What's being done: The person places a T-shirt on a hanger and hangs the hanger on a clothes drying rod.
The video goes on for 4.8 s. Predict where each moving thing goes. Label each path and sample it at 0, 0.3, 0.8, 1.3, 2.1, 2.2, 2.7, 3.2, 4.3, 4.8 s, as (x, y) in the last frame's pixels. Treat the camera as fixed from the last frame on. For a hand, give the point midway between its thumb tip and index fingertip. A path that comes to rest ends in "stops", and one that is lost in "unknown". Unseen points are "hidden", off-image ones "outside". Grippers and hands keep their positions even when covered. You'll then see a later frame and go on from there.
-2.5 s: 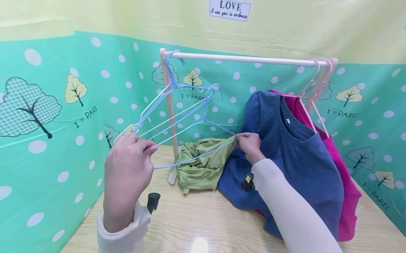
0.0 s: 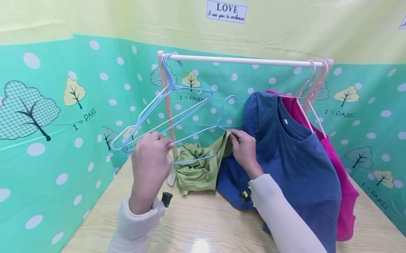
green T-shirt: (200, 169) (198, 168) (197, 168) (200, 168) (206, 156) (206, 156) (206, 158) (211, 157) (201, 154) (198, 153)
light blue wire hanger: (211, 132) (212, 132) (215, 131) (221, 133) (229, 135) (229, 135) (234, 131) (236, 130) stops
left hand: (167, 146) (170, 145) (170, 145) (180, 146) (222, 185) (221, 186) (219, 182) (204, 175) (181, 147) (174, 142)
right hand: (227, 132) (225, 129) (220, 126) (226, 130) (235, 134) (236, 134) (242, 133) (246, 131) (251, 132) (250, 134)

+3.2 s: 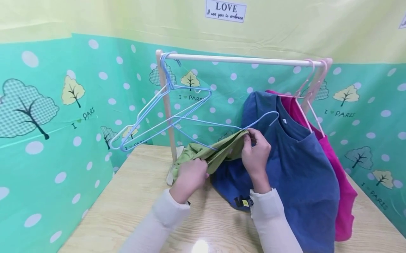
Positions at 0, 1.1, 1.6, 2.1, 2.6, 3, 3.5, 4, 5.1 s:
green T-shirt: (209, 156) (199, 153) (196, 152) (196, 156) (197, 157) (198, 145) (195, 145) (188, 155) (189, 156)
left hand: (203, 175) (179, 146) (172, 141) (181, 144) (186, 135) (171, 127) (161, 130) (146, 130) (150, 124)

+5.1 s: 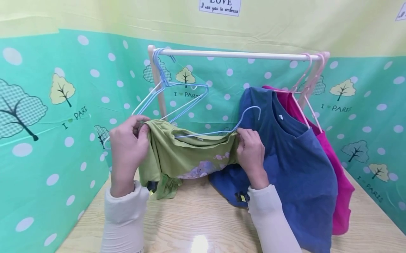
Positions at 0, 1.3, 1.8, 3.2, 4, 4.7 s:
green T-shirt: (185, 155) (190, 159) (190, 161) (193, 161) (191, 159) (184, 157)
light blue wire hanger: (228, 131) (229, 128) (224, 130) (218, 132) (213, 129) (201, 121)
left hand: (144, 123) (161, 130) (165, 131) (190, 132) (182, 130) (167, 125)
right hand: (238, 132) (238, 130) (233, 131) (225, 133) (222, 131) (229, 130)

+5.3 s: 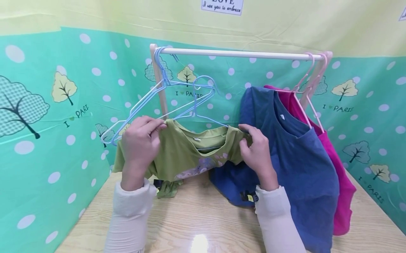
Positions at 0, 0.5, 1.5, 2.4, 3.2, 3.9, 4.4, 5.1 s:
green T-shirt: (185, 155) (185, 153) (186, 154) (194, 160) (195, 164) (194, 164) (194, 165) (196, 167)
light blue wire hanger: (195, 117) (190, 114) (191, 115) (216, 127) stops
left hand: (161, 122) (156, 121) (158, 122) (184, 132) (169, 139) (171, 136) (167, 140) (176, 140)
right hand: (240, 131) (242, 132) (247, 130) (228, 133) stops

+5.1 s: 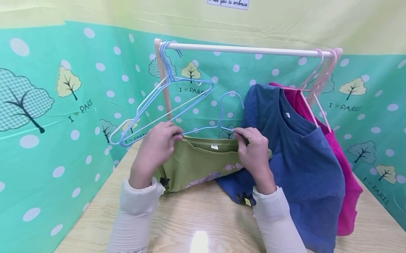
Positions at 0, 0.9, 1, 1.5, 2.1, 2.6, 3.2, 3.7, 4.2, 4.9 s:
green T-shirt: (200, 164) (200, 164) (200, 164) (200, 166) (200, 166) (197, 167) (196, 165) (201, 154) (208, 143) (213, 139)
light blue wire hanger: (219, 127) (220, 126) (220, 127) (222, 128) (220, 128) (219, 128) (215, 125) (216, 106) (226, 85) (238, 70)
left hand: (179, 137) (178, 137) (180, 137) (182, 138) (181, 140) (181, 143) (178, 144) (171, 142) (174, 138) (170, 138)
right hand: (233, 132) (232, 130) (228, 133) (211, 136) (211, 129) (216, 126) (213, 122) (215, 103) (224, 82) (236, 65)

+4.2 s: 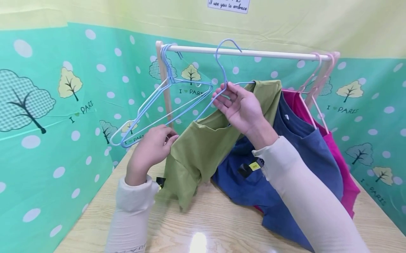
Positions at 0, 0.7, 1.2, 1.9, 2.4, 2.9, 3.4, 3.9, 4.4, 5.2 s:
green T-shirt: (208, 144) (213, 140) (223, 149) (239, 154) (252, 152) (274, 149) (276, 150) (276, 156) (276, 157) (273, 160)
light blue wire hanger: (226, 87) (238, 73) (250, 71) (282, 67) (293, 68) (305, 72) (306, 76) (306, 87) stops
left hand: (174, 139) (170, 139) (171, 129) (172, 133) stops
right hand: (224, 84) (236, 68) (248, 66) (276, 61) (283, 72) (304, 81) (307, 84) (306, 93) (298, 98) (295, 97)

